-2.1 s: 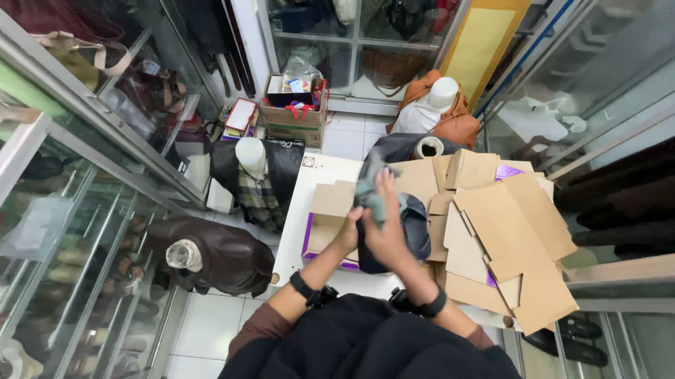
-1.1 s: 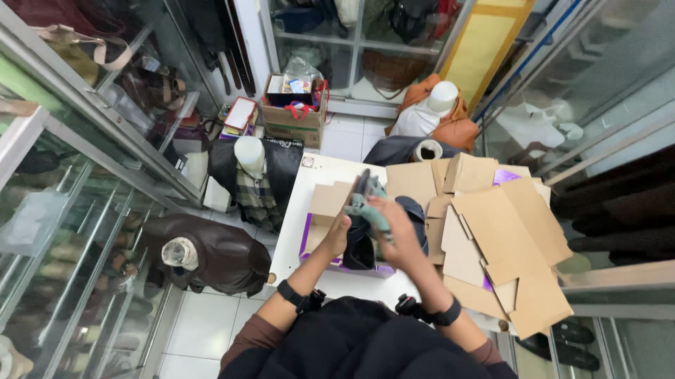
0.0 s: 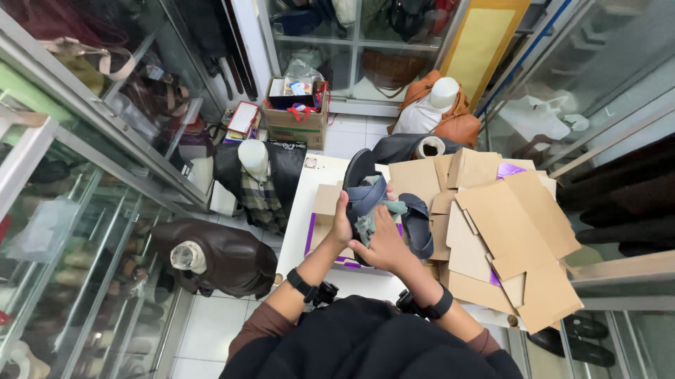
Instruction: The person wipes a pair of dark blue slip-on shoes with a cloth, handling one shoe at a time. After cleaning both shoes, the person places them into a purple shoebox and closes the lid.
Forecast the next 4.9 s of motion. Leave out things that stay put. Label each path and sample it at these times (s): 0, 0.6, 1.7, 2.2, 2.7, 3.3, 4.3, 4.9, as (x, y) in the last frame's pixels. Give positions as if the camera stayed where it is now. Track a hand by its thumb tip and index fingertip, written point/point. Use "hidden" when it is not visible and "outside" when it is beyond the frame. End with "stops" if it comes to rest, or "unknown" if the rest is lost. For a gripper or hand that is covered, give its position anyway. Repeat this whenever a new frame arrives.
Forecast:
dark blue cross-strap sandal: (363, 204) (338, 198) (332, 203) (334, 206) (336, 209) (355, 227) (365, 225) (375, 223)
green-gray cloth: (371, 217) (350, 234) (340, 224) (370, 235) (356, 231) (358, 201) (358, 209) (378, 195)
left hand: (340, 190)/(385, 188) (305, 179)/(353, 171) (300, 187)/(352, 182) (302, 186)/(347, 176) (305, 190)/(346, 182) (356, 212)/(361, 196) (363, 232)/(368, 212) (378, 243)/(372, 198)
right hand: (349, 244)/(362, 203) (351, 258)/(352, 234) (342, 249)/(336, 225) (383, 229)/(369, 222) (369, 246)/(368, 233) (355, 233)/(354, 200) (374, 252)/(372, 216) (387, 224)/(377, 200)

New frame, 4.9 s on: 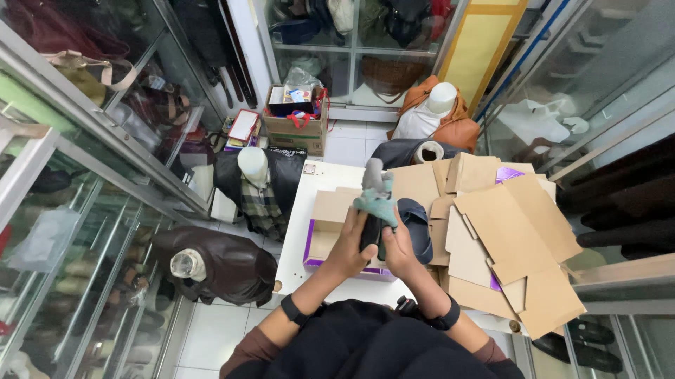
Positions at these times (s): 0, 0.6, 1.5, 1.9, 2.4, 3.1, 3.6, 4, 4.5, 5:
dark blue cross-strap sandal: (372, 226) (361, 236) (379, 251) (373, 287) (366, 276) (371, 246) (372, 256) (372, 240) (378, 245) (379, 247)
green-gray cloth: (376, 198) (412, 203) (383, 216) (385, 228) (385, 219) (386, 197) (394, 199) (378, 201) (378, 213) (387, 204)
left hand: (376, 247)/(369, 202) (347, 228)/(363, 198) (372, 268)/(382, 227) (376, 276)/(382, 255) (368, 261)/(375, 233) (368, 246)/(375, 210) (373, 244)/(380, 217) (376, 253)/(373, 212) (377, 262)/(384, 227) (374, 260)/(375, 230)
right hand: (385, 227)/(374, 203) (440, 193)/(423, 197) (406, 228)/(388, 205) (366, 282)/(355, 256) (366, 266)/(354, 242) (383, 228)/(376, 202) (370, 258)/(360, 234) (383, 245)/(375, 219) (397, 233)/(386, 218) (360, 262)/(351, 238)

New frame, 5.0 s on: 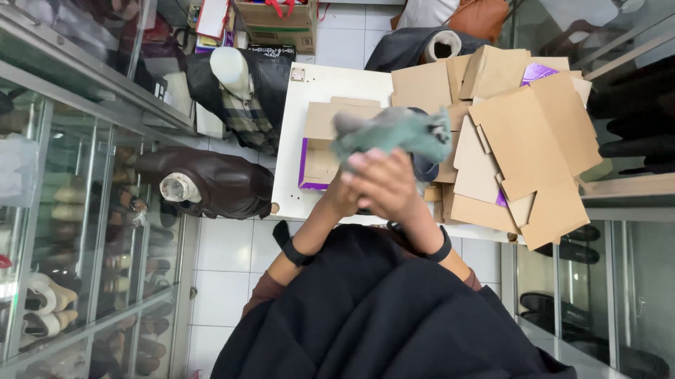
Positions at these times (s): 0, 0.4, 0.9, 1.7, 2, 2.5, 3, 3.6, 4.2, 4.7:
dark blue cross-strap sandal: (380, 184) (382, 187) (377, 184) (380, 185) (377, 175) (366, 169) (346, 181) (345, 161) (353, 171) (341, 157)
green-gray cloth: (392, 135) (397, 149) (391, 140) (404, 149) (408, 139) (393, 141) (335, 137) (353, 134) (365, 144) (350, 162)
left hand: (373, 194)/(375, 160) (379, 200)/(386, 162) (375, 199)/(387, 157) (378, 183)/(388, 155) (376, 156)/(366, 150) (352, 130)/(356, 112) (337, 127)/(348, 120) (315, 112)/(336, 103) (334, 124)/(351, 122) (314, 117)/(336, 112)
right hand: (358, 206)/(347, 176) (405, 194)/(406, 158) (398, 187)/(387, 158) (413, 151)/(411, 141) (417, 158)/(419, 131) (386, 182)/(396, 151) (357, 193)/(346, 163) (369, 183)/(370, 155) (375, 175)/(373, 134) (371, 194)/(358, 150)

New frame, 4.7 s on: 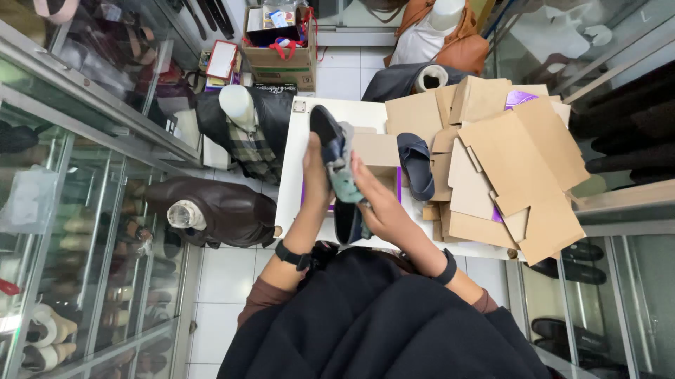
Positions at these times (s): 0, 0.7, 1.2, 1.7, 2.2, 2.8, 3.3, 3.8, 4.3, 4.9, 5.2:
dark blue cross-strap sandal: (337, 174) (335, 171) (318, 164) (329, 169) (331, 170) (331, 171) (322, 160) (304, 156) (333, 135) (344, 174) (353, 191)
green-gray cloth: (345, 175) (349, 192) (349, 194) (350, 187) (350, 187) (348, 189) (354, 190) (361, 176) (394, 132) (357, 164) (364, 173)
left hand: (311, 137)/(332, 133) (304, 134)/(325, 129) (282, 130)/(307, 126) (298, 136)/(325, 134) (301, 136)/(327, 135) (299, 139)/(326, 138) (285, 129)/(311, 128) (255, 147)/(272, 127) (275, 150)/(268, 129) (354, 188)/(352, 152) (354, 210)/(362, 175)
right hand: (365, 205)/(351, 162) (371, 203)/(355, 178) (376, 211)/(353, 194) (366, 205)/(357, 186) (364, 203)/(357, 185) (363, 205)/(357, 187) (370, 207)/(364, 190) (360, 202)/(362, 165) (382, 153)/(389, 125) (361, 180)/(350, 166) (368, 213)/(360, 169)

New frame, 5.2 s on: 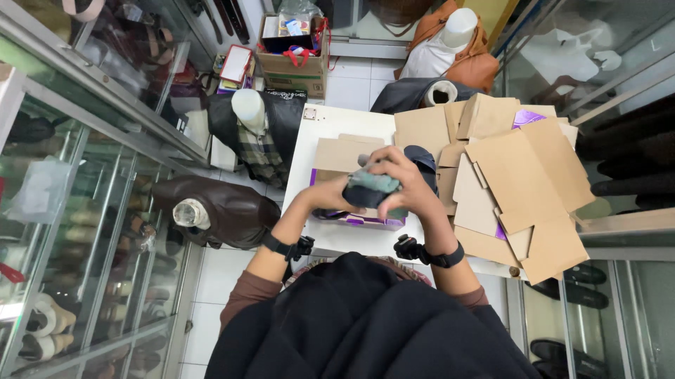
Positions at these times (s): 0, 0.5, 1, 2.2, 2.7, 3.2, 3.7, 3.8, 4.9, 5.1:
dark blue cross-strap sandal: (362, 196) (338, 168) (362, 71) (342, 138) (370, 109) (365, 125) (356, 123) (362, 125) (354, 154) (341, 167)
green-gray cloth: (374, 178) (364, 145) (371, 47) (364, 126) (394, 118) (366, 136) (353, 149) (360, 143) (426, 181) (421, 228)
left hand: (361, 215)/(370, 181) (366, 177)/(339, 133) (375, 84)/(354, 52) (369, 153)/(364, 122) (362, 123)/(342, 106) (364, 123)/(388, 126) (369, 124)/(378, 124) (360, 122)/(373, 119) (325, 137)/(386, 143) (321, 156)/(361, 158)
right hand: (377, 218)/(371, 174) (361, 181)/(347, 164) (374, 65)/(376, 44) (363, 153)/(364, 122) (379, 140)/(394, 113) (363, 160)/(354, 131) (356, 168)/(338, 147) (364, 164)/(347, 141) (429, 181)/(437, 171) (419, 217)/(434, 204)

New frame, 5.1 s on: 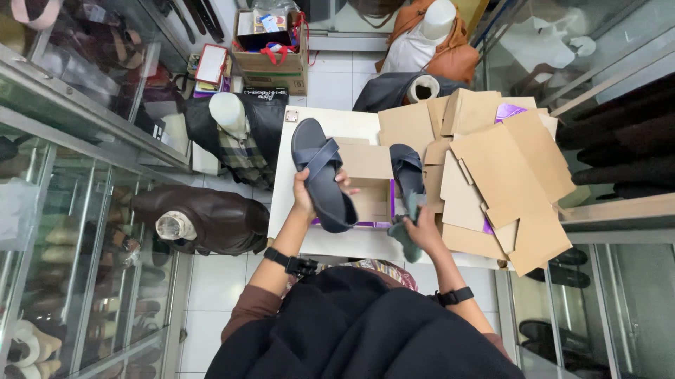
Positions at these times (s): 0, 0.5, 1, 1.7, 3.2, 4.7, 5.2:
dark blue cross-strap sandal: (323, 176) (337, 191) (341, 188) (333, 188) (341, 185) (367, 186) (367, 186)
dark blue cross-strap sandal: (407, 177) (407, 177) (407, 177) (407, 177) (422, 149) (339, 174) (339, 177)
green-gray cloth: (407, 230) (389, 241) (389, 241) (389, 241) (389, 241) (427, 207) (408, 149)
left hand: (302, 166)/(343, 166) (318, 184)/(339, 184) (324, 225)/(315, 209) (319, 230)/(316, 223) (367, 178)/(368, 175) (343, 174)/(358, 176) (320, 162)/(356, 174)
right hand: (405, 218)/(419, 204) (362, 199)/(354, 193) (354, 195)/(350, 183) (348, 189)/(346, 181) (420, 167)/(433, 163) (420, 197)/(429, 189) (413, 151)/(425, 140)

